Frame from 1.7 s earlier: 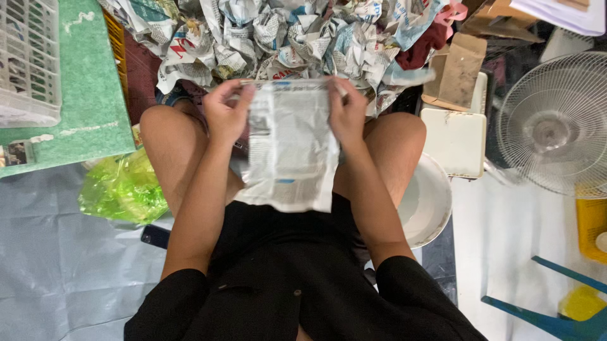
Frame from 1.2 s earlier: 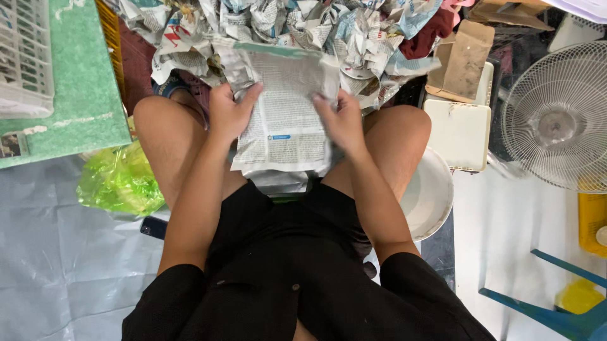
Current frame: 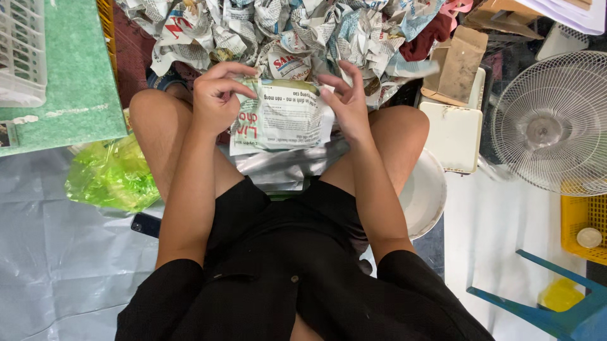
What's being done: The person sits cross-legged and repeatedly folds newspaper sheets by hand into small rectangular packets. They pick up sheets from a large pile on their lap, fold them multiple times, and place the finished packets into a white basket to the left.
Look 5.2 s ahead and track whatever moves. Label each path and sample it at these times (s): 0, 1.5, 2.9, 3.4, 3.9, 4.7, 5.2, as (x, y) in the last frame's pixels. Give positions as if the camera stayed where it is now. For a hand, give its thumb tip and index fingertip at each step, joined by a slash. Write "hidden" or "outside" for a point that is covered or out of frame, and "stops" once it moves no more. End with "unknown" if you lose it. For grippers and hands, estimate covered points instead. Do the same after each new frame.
newspaper sheet with green and orange print: (283, 116) (287, 138) (313, 129) (304, 140) (315, 133) (289, 115) (297, 92)
left hand: (233, 96)/(254, 92) (288, 111)/(281, 106) (292, 108)/(288, 105) (311, 117)/(307, 113) (274, 103)/(258, 109) (264, 98)/(261, 95) (272, 96)/(272, 94)
right hand: (323, 92)/(338, 65) (314, 91)/(310, 90) (353, 80)/(352, 78) (322, 100)/(321, 97) (355, 91)/(351, 87) (340, 81)/(342, 80) (311, 100)/(311, 94)

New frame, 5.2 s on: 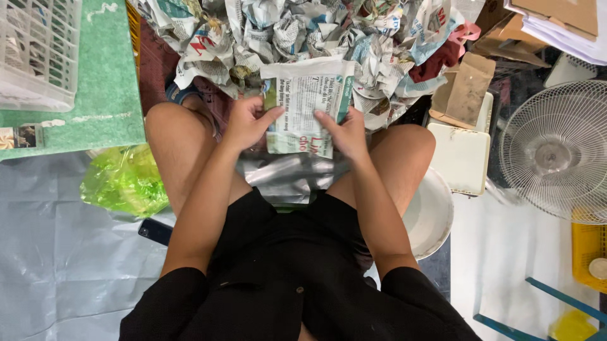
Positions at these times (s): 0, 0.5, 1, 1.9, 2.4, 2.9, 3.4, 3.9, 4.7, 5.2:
newspaper sheet with green and orange print: (305, 107) (302, 126) (300, 124) (303, 129) (299, 146) (313, 129) (305, 148) (306, 145) (302, 119) (298, 116)
left hand: (281, 110)/(282, 107) (259, 112)/(272, 112) (257, 104)/(270, 95) (278, 113)/(282, 91) (292, 121)/(296, 112) (291, 121)/(280, 120) (303, 135)/(292, 134) (293, 136)/(288, 133) (274, 108)/(282, 112) (283, 100)/(285, 91)
right hand: (318, 115)/(319, 109) (334, 114)/(328, 113) (321, 113)/(322, 106) (331, 104)/(329, 102) (312, 120)/(311, 115) (345, 100)/(341, 107) (320, 118)/(319, 118) (320, 113)/(320, 109) (329, 101)/(317, 98) (309, 110)/(310, 99)

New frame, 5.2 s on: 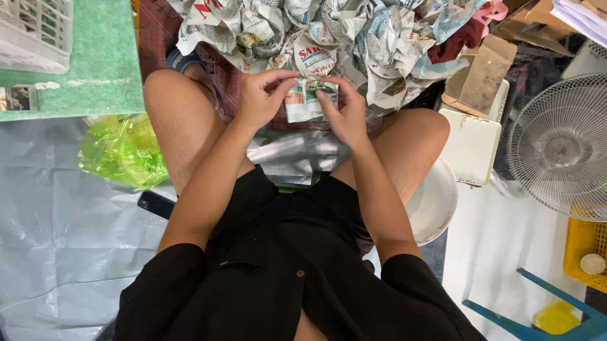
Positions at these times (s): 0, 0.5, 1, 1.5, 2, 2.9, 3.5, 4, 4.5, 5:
newspaper sheet with green and orange print: (309, 99) (307, 118) (307, 126) (307, 90) (296, 102) (297, 95) (296, 98) (296, 100) (297, 114) (296, 93)
left hand: (294, 81)/(297, 72) (306, 102)/(304, 95) (298, 111)/(285, 109) (286, 90)/(283, 90) (279, 97)/(286, 91) (287, 85)/(289, 75) (287, 89)/(289, 86) (288, 91)/(291, 90) (291, 108)/(295, 98) (288, 96)/(287, 82)
right hand: (321, 94)/(323, 82) (320, 96)/(316, 91) (322, 101)/(321, 96) (314, 110)/(334, 72) (311, 102)/(312, 97) (301, 94)/(303, 78) (308, 87)/(307, 83) (308, 87)/(307, 83) (298, 103)/(297, 98) (300, 98)/(301, 93)

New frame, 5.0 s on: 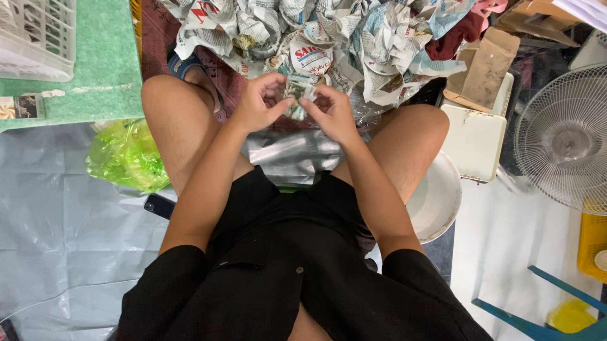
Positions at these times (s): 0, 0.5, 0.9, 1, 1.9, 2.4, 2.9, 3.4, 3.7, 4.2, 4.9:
newspaper sheet with green and orange print: (298, 97) (298, 99) (301, 96) (299, 90) (298, 102) (301, 100) (301, 103) (305, 96) (279, 80) (112, 26) hidden
left hand: (290, 100)/(288, 86) (279, 97)/(292, 93) (282, 94)/(294, 89) (288, 93)/(295, 83) (291, 91)/(292, 87) (293, 91)/(295, 92) (298, 91)/(298, 94) (297, 94)/(286, 102) (270, 73)/(265, 90) (112, 52)/(118, 61) (166, 21)/(168, 49)
right hand: (302, 101)/(303, 96) (316, 99)/(304, 91) (305, 99)/(306, 81) (305, 98)/(306, 78) (307, 96)/(304, 97) (310, 92)/(305, 101) (311, 89)/(313, 107) (316, 95)/(309, 103) (312, 107)/(297, 110) (276, 120)/(259, 120) (253, 156)/(244, 164)

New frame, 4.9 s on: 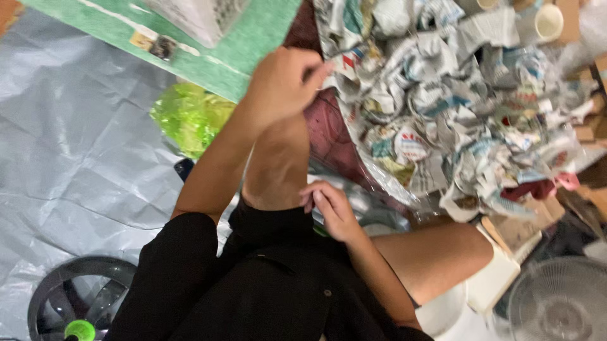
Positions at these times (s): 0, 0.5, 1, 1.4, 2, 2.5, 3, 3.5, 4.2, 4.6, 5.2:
crumpled newspaper wrapper with blue lettering: (446, 123) (446, 123) (446, 123) (446, 123) (446, 123) (446, 123) (446, 123) (441, 141) (415, 153) (401, 166) (396, 156)
left hand: (327, 70)/(310, 84) (366, 85)/(353, 100) (348, 124)/(338, 124) (348, 132)/(344, 131) (351, 138)/(350, 133) (348, 147)/(351, 140) (353, 145)/(355, 141) (353, 147)/(356, 142) (359, 165)/(372, 128) (356, 176)/(366, 153) (320, 122)/(355, 152)
right hand: (315, 194)/(303, 195) (328, 189)/(321, 181) (341, 185)/(340, 177) (371, 172)/(379, 155) (374, 168)/(378, 154) (378, 161)/(393, 157) (366, 163)/(376, 157) (406, 151)/(417, 141) (353, 180)/(376, 167) (365, 181)/(384, 169) (412, 178)/(415, 165)

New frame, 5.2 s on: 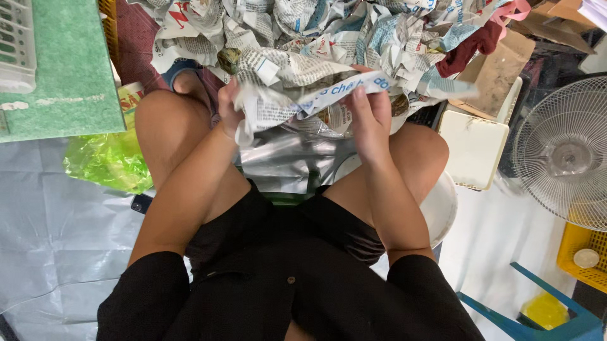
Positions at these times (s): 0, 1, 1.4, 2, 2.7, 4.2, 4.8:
crumpled newspaper wrapper with blue lettering: (296, 90) (289, 101) (298, 105) (293, 94) (297, 113) (308, 103) (309, 117)
small tan ceramic cup with white interior: hidden hidden hidden (342, 108) outside hidden hidden
left hand: (226, 88)/(286, 97) (249, 71)/(276, 66) (263, 92)/(287, 87) (282, 110)/(282, 78) (279, 139)/(285, 109) (291, 102)/(289, 80) (290, 95)/(285, 51)
right hand: (360, 90)/(356, 73) (336, 145)/(313, 116) (346, 130)/(317, 118) (348, 141)/(360, 124) outside outside (327, 103)/(338, 67)

